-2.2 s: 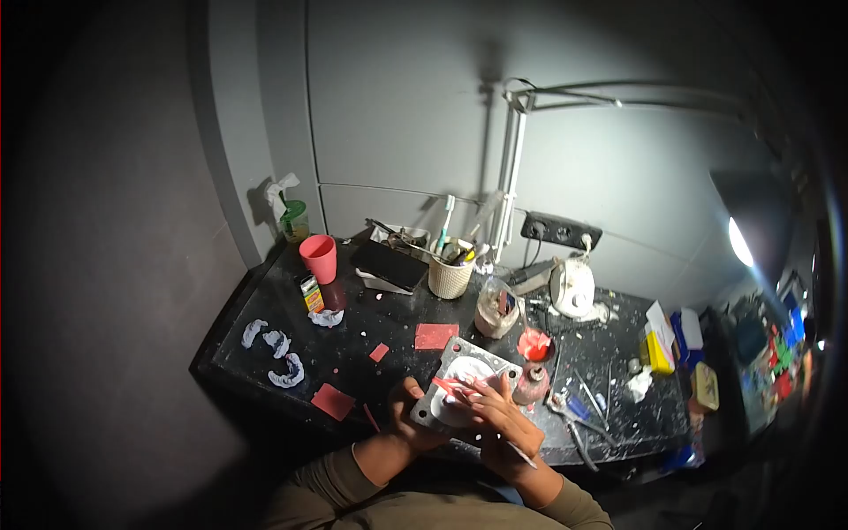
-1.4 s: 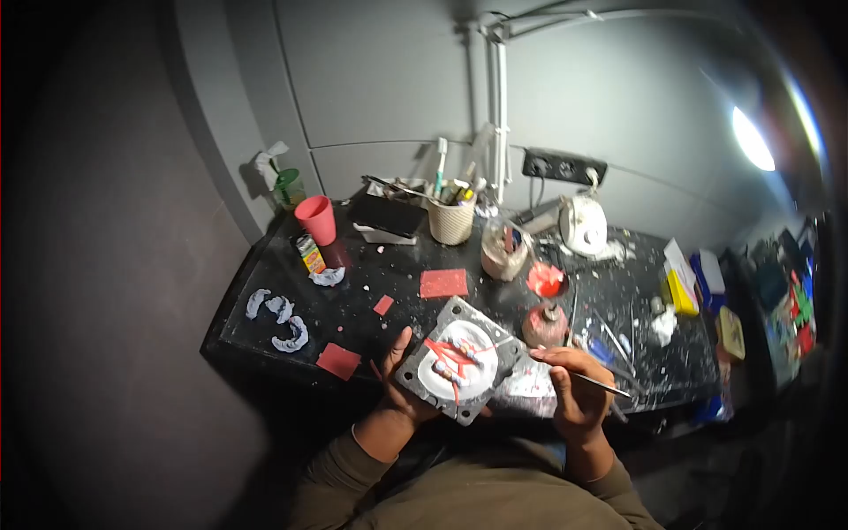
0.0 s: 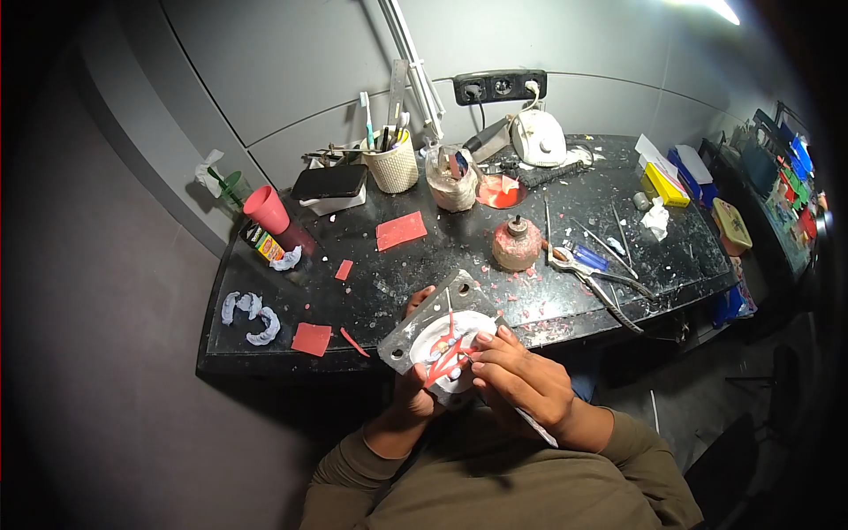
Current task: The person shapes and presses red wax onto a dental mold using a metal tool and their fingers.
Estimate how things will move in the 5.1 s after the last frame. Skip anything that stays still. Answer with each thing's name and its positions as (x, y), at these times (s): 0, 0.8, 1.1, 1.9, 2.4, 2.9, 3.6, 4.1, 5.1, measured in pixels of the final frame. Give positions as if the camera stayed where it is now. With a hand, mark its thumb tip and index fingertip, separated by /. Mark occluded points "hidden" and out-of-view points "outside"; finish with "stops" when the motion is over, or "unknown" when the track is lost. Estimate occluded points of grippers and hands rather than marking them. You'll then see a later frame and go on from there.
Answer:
square metal dental flask with white mold and red wax: (444, 343) (446, 344) (450, 346) (459, 348) (460, 351) (459, 351) (458, 350) (460, 350) (456, 344)
thin metal wax carving tool: (521, 411) (528, 405) (533, 396) (559, 362) (529, 384) (527, 388) (530, 386) (534, 380) (582, 317)
left hand: (411, 368)/(426, 286) (408, 354)/(440, 289) (403, 348)/(440, 288) (395, 323)/(469, 305) (410, 339)/(462, 297) (410, 342)/(456, 298) (406, 341)/(455, 295) (412, 339)/(460, 298) (391, 328)/(461, 304)
right hand: (478, 377)/(480, 361) (487, 375)/(488, 362) (495, 371)/(493, 364) (521, 351)/(521, 342) (487, 376)/(490, 362) (487, 373)/(488, 361) (492, 369)/(494, 363) (495, 363)/(495, 360) (555, 313)/(537, 315)

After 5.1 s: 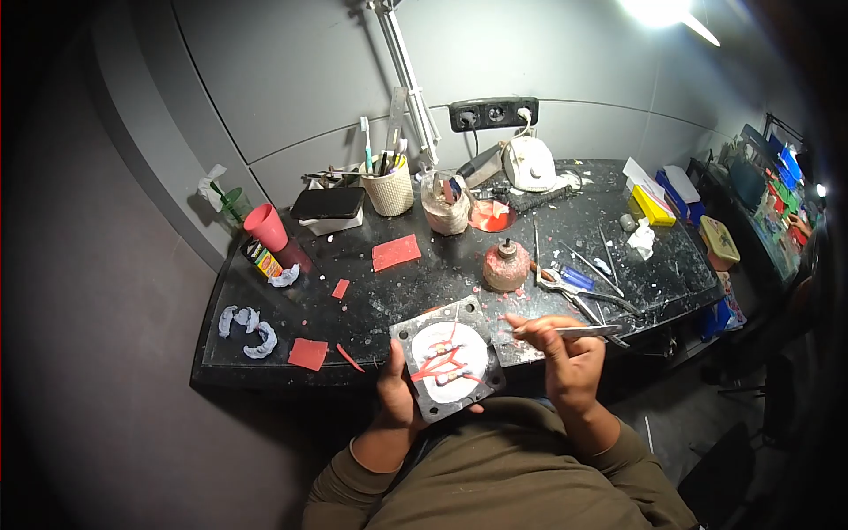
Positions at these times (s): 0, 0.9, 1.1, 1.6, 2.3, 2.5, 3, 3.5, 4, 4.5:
square metal dental flask with white mold and red wax: (448, 359) (446, 385) (446, 386) (450, 385) stops
thin metal wax carving tool: (567, 331) (526, 410) (522, 412) (517, 414) (520, 408) (521, 406) (522, 403) (520, 402) (550, 391) (541, 390)
left hand: (387, 343)/(452, 322) (408, 364)/(461, 330) (408, 365)/(459, 329) (410, 367)/(460, 330) (412, 358)/(461, 332) (412, 357)/(460, 330) (415, 354)/(465, 331) (413, 348)/(468, 330) (406, 337)/(468, 330) (397, 334)/(467, 328)
right hand: (541, 328)/(524, 330) (479, 401)/(476, 390) (478, 403)/(475, 395) (472, 399)/(469, 393) (481, 402)/(476, 389) (484, 402)/(477, 389) (489, 398)/(482, 387) (494, 398)/(484, 386) (510, 374)/(508, 366) (506, 374)/(507, 364)

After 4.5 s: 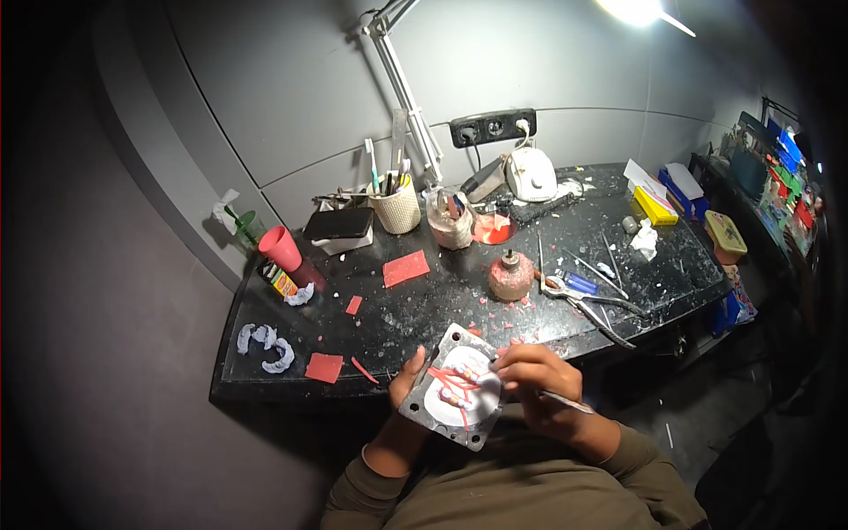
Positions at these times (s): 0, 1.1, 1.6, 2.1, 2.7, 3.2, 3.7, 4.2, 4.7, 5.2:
square metal dental flask with white mold and red wax: (461, 388) (443, 386) (459, 377) (468, 397) stops
thin metal wax carving tool: (543, 392) (614, 349) (577, 380) (531, 415) (516, 424) (520, 418) stops
left hand: (408, 345)/(474, 337) (384, 340)/(460, 330) (408, 366)/(450, 319) (403, 346)/(487, 345) stops
right hand: (510, 378)/(510, 369) (594, 338)/(583, 327) (536, 368)/(535, 354) (485, 410)/(483, 396) (473, 407)/(469, 394) (480, 399)/(478, 390) (482, 402)/(480, 389) (484, 401)/(484, 388) (477, 401)/(476, 387) (484, 397)/(484, 385)

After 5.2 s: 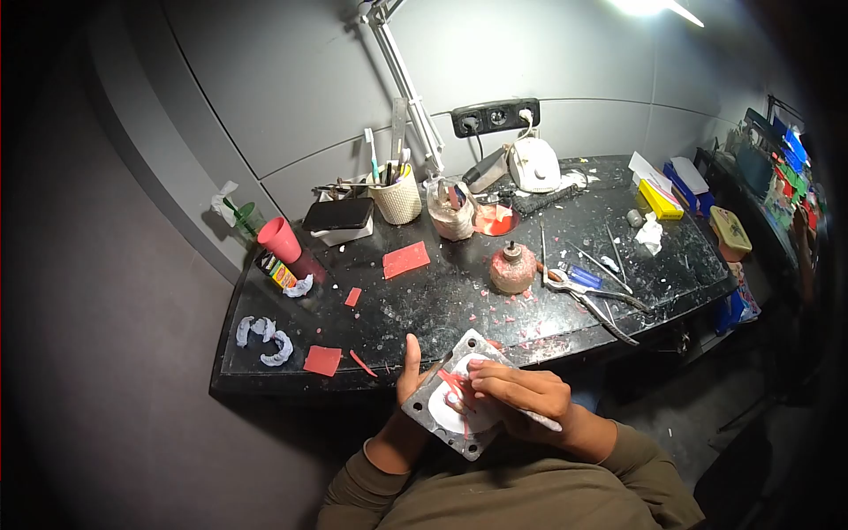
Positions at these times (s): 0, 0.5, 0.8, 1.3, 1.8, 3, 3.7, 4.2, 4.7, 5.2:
square metal dental flask with white mold and red wax: (465, 395) (466, 395) (467, 396) (468, 394) (450, 384) (437, 326) (460, 364) stops
thin metal wax carving tool: (517, 409) (571, 364) (524, 408) (517, 410) (567, 371) (628, 311) (539, 400) (528, 417) stops
left hand: (400, 337)/(489, 344) (401, 338)/(488, 339) (396, 339)/(490, 345) (395, 339)/(487, 344) (379, 341)/(466, 328) (364, 326)/(430, 292) (486, 440)/(467, 331) (412, 403)/(457, 317) stops
right hand: (483, 393)/(483, 382) (539, 358)/(533, 348) (479, 406)/(481, 388) (475, 405)/(476, 389) (516, 387)/(524, 370) (595, 310)/(595, 310) (501, 393)/(495, 380) (482, 405)/(476, 397) stops

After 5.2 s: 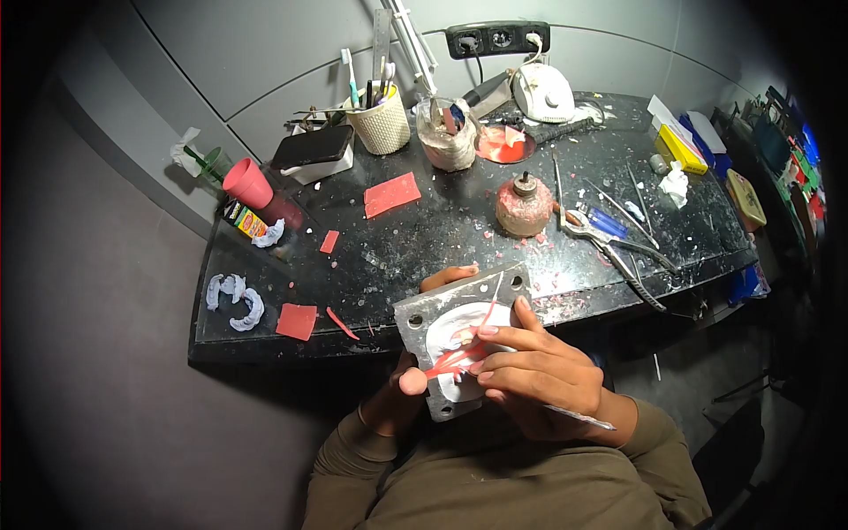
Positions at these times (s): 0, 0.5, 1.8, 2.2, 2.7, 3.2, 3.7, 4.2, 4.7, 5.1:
square metal dental flask with white mold and red wax: (465, 342) (466, 344) (455, 335) (450, 334) (442, 332) (445, 332) (447, 336) stops
thin metal wax carving tool: (546, 405) (545, 405) (565, 373) (553, 390) (556, 384) (554, 393) (559, 382) (553, 385) (557, 382) (558, 370)
left hand: (394, 388)/(459, 270) (395, 390)/(457, 270) (463, 430)/(413, 279) (473, 431)/(412, 286) (477, 423)/(444, 300) (469, 422)/(436, 288) (466, 429)/(393, 296) (475, 431)/(418, 284) (495, 423)/(409, 295) (492, 425)/(419, 291)
right hand: (491, 383)/(482, 379) (489, 385)/(484, 376) (514, 363)/(513, 350) (499, 377)/(497, 364) (497, 373)/(498, 360) (497, 376)/(499, 363) (500, 373)/(496, 360) (499, 373)/(498, 363) (499, 377)/(496, 364) (507, 379)/(503, 367)

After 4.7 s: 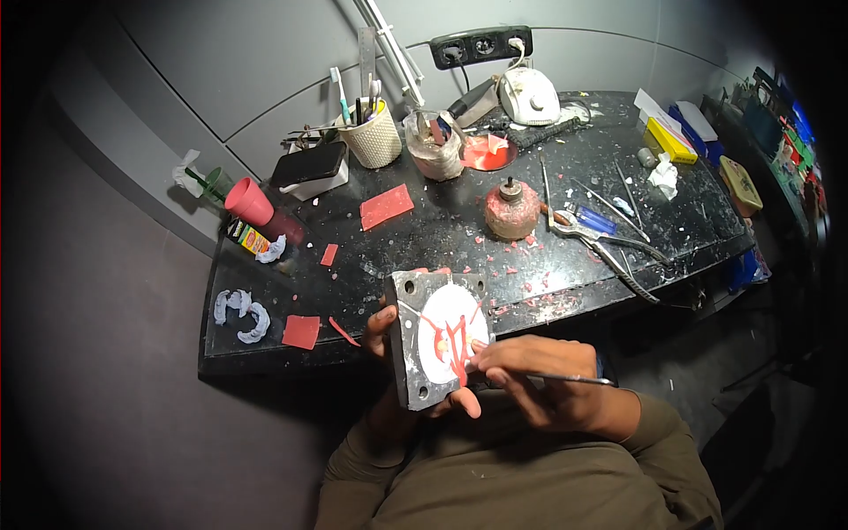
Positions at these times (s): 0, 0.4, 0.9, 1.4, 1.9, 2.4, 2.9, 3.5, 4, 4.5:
square metal dental flask with white mold and red wax: (444, 338) (445, 339) (450, 357) (457, 368) (464, 368) (461, 365) (458, 362) (458, 362) (459, 375) (469, 387)
thin metal wax carving tool: (546, 376) (546, 366) (588, 359) (529, 418) (533, 411) (533, 412) (539, 404) (536, 404) (592, 372) (561, 430)
left hand: (490, 420)/(401, 301) (487, 421)/(410, 297) (370, 407)/(426, 276) (357, 402)/(448, 289) (374, 401)/(468, 289) (368, 389)/(459, 286) (360, 384)/(461, 285) (359, 384)/(463, 286) (337, 391)/(462, 297) (334, 339)/(485, 299)
right hand: (490, 374)/(485, 362) (497, 375)/(492, 364) (543, 383)/(541, 353) (472, 409)/(460, 402) (480, 407)/(471, 400) (484, 404)/(474, 399) (489, 397)/(481, 396) (486, 396)/(478, 395) (547, 378)/(544, 366) (489, 428)/(479, 413)

